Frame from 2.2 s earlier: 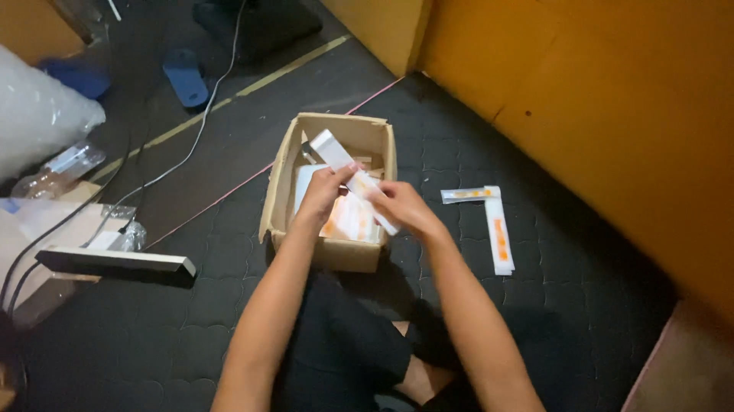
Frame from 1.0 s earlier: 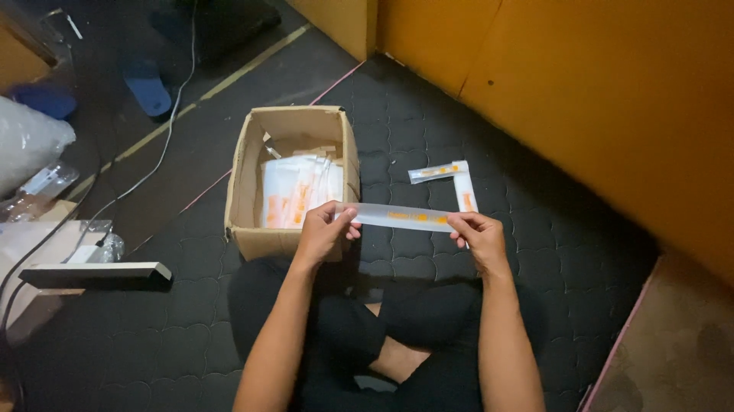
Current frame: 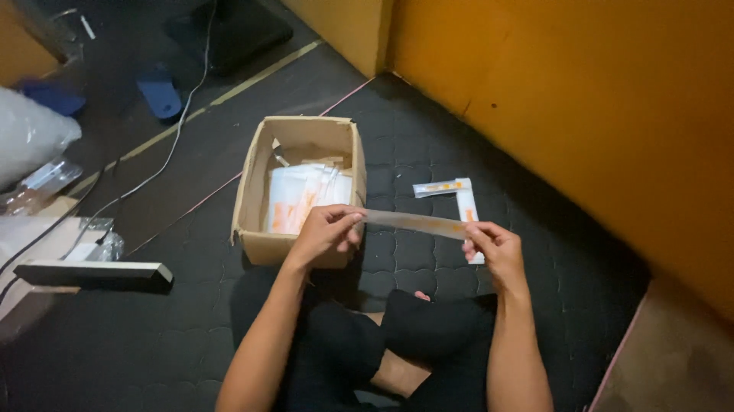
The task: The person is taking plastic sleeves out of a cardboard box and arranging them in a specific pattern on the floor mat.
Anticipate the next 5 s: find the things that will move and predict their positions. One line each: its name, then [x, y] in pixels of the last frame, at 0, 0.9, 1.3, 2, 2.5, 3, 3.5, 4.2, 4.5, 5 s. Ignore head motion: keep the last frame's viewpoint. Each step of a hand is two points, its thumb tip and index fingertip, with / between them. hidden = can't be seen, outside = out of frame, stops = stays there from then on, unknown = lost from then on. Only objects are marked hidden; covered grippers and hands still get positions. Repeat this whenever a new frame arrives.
clear plastic sleeve with orange print: [413, 222] [402, 234] [405, 233] [417, 246] [410, 268] [406, 261] [406, 254] [415, 274] [415, 238] [402, 224]
left hand: [360, 218]/[366, 213] [355, 229]/[355, 219] [358, 230]/[357, 210] [388, 286]/[376, 254] [407, 322]/[406, 311] [406, 310]/[411, 301] [409, 288]/[411, 276] [420, 321]/[426, 316] [404, 248]/[420, 229] [405, 175]/[407, 177]
right hand: [469, 231]/[465, 224] [452, 238]/[452, 232] [455, 235]/[454, 232] [447, 205]/[451, 194] [414, 220]/[418, 214] [418, 217]/[418, 205] [399, 248]/[398, 249] [408, 233]/[409, 232] [418, 240]/[406, 232] [399, 269]/[399, 273]

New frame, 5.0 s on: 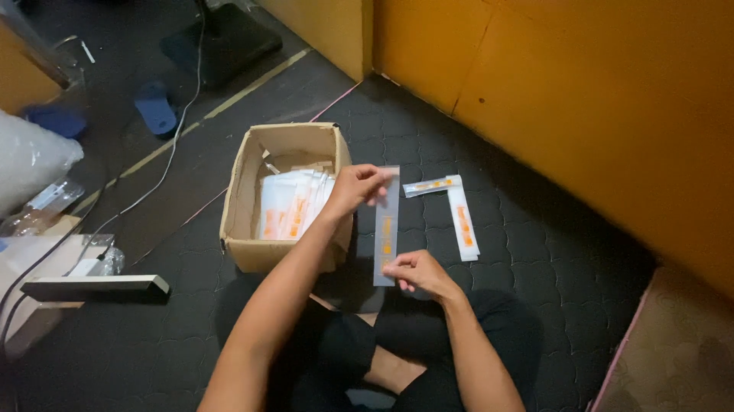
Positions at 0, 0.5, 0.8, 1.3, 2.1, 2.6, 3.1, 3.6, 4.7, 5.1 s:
clear plastic sleeve with orange print: [387, 225] [388, 227] [387, 230] [388, 230] [408, 223] [405, 230] [406, 229] [430, 250] [382, 231] [373, 230]
left hand: [386, 176]/[388, 178] [393, 181]/[394, 180] [393, 184]/[392, 186] [394, 187]/[393, 185] [360, 220]/[361, 214] [357, 231]/[359, 229] [356, 229]/[358, 226] [380, 247]/[383, 243] [335, 215]/[335, 217] [363, 177]/[359, 173]
right hand: [387, 270]/[387, 274] [385, 272]/[386, 275] [386, 272]/[389, 277] [385, 272]/[387, 275] [454, 224]/[455, 226] [454, 224]/[454, 222] [451, 224]/[453, 222] [385, 246]/[387, 258] [424, 235]/[425, 236] [392, 283]/[391, 277]

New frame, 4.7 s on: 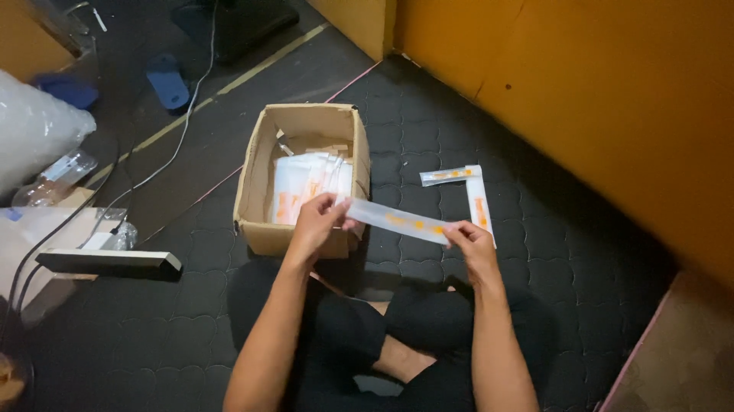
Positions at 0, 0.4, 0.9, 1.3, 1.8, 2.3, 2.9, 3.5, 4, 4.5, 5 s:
clear plastic sleeve with orange print: [398, 221] [389, 220] [401, 233] [402, 248] [401, 230] [405, 239] [433, 195] [473, 194] [466, 200] [467, 204] [470, 196]
short narrow plastic packet with orange print: [450, 175] [450, 175] [450, 175] [450, 175] [450, 175] [450, 175] [450, 175] [440, 169] [437, 171] [428, 154] [435, 155]
left hand: [351, 202]/[350, 204] [381, 164]/[376, 159] [409, 181]/[409, 174] [411, 197]/[412, 196] [406, 178]/[405, 179] [406, 186]/[407, 189] [412, 159]/[413, 155] [418, 180]/[417, 179] [420, 177]/[419, 171] [412, 161]/[407, 159] [418, 161]/[413, 162]
right hand: [441, 228]/[442, 228] [405, 275]/[404, 269] [392, 277]/[393, 271] [411, 200]/[396, 209] [397, 261]/[385, 265] [405, 272]/[386, 276] [438, 200]/[436, 203] [480, 186]/[479, 187] [473, 192]/[471, 195] [476, 196]/[474, 200] [463, 208]/[482, 207]

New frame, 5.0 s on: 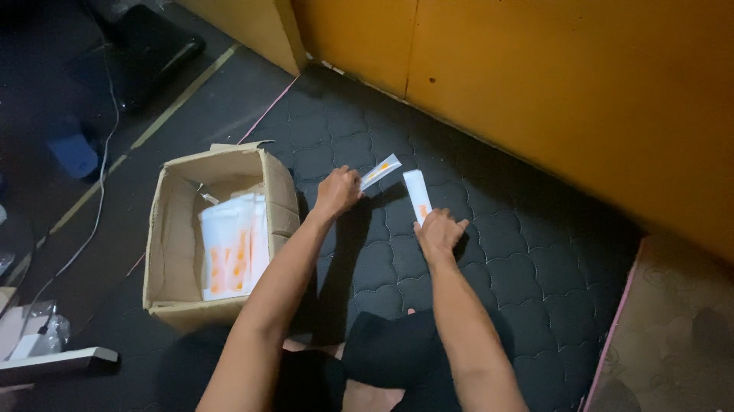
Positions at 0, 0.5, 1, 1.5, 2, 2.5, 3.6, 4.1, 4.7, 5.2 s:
clear plastic sleeve with orange print: [422, 211] [416, 203] [415, 212] [412, 214] [411, 228] stops
short narrow plastic packet with orange print: [376, 174] [384, 178] [391, 191] [396, 194] [390, 199] stops
clear plastic sleeve with orange print: hidden hidden hidden hidden hidden hidden [235, 266] [332, 263] [341, 257] [338, 250]
left hand: [359, 184]/[355, 185] [364, 189]/[361, 189] [372, 203]/[371, 194] [379, 202]/[376, 193] [303, 198]/[308, 184] [239, 235]/[223, 221] [205, 278]/[205, 282] [277, 267]/[283, 270] [282, 260]/[285, 258] [285, 259]/[287, 254]
right hand: [417, 223]/[438, 218] [404, 208]/[430, 203] [408, 231]/[435, 212] [412, 234]/[429, 215] [353, 228]/[360, 210] [261, 255]/[254, 252] [258, 267]/[263, 262] [382, 261]/[381, 259] [394, 248]/[390, 245] [398, 245]/[394, 237]

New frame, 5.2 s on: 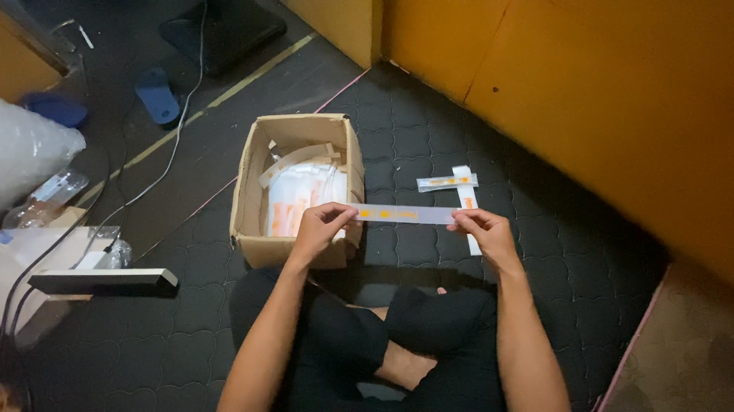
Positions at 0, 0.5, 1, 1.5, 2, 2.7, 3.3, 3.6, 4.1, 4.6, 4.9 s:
clear plastic sleeve with orange print: [403, 214] [405, 214] [404, 215] [410, 222] [442, 233] [417, 223] [404, 218] [402, 218] [403, 218] [407, 210] [420, 203]
left hand: [356, 213]/[357, 210] [351, 212]/[353, 210] [350, 210]/[351, 211] [359, 235]/[357, 233] [407, 253]/[405, 243] [417, 174]/[415, 183] [407, 170]/[403, 179] [404, 170]/[400, 180] [405, 170]/[404, 175] [401, 161]/[397, 173] [379, 176]/[378, 173]
right hand: [458, 218]/[454, 212] [454, 218]/[456, 216] [455, 220]/[457, 220] [460, 215]/[460, 213] [439, 207]/[440, 207] [410, 234]/[408, 232] [395, 258]/[390, 263] [395, 258]/[389, 264] [396, 258]/[390, 263] [411, 252]/[405, 257] [465, 227]/[458, 229]

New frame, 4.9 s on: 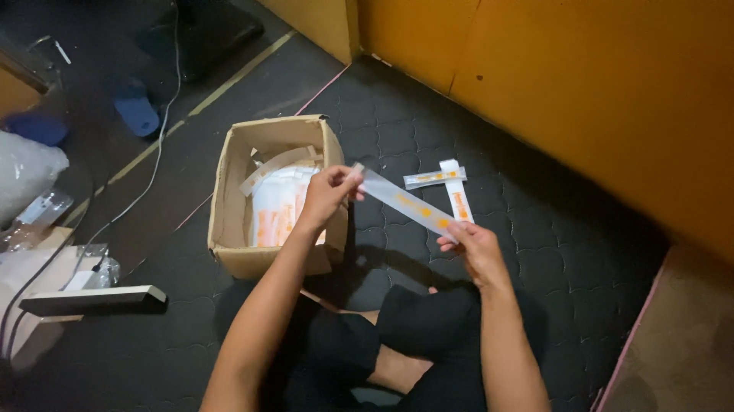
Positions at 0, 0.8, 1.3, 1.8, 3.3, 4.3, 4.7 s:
clear plastic sleeve with orange print: [405, 204] [398, 228] [398, 229] [428, 236] [405, 250] stops
left hand: [361, 179]/[360, 175] [352, 228]/[354, 228] [352, 231]/[355, 230] [378, 239]/[380, 239] [401, 303]/[398, 298] [405, 305]/[405, 303] [403, 307]/[386, 279]
right hand: [451, 226]/[446, 227] [451, 227]/[451, 221] [451, 225]/[452, 220] [407, 242]/[406, 251] [411, 201]/[406, 194] [406, 204]/[404, 197] [405, 205]/[403, 197]

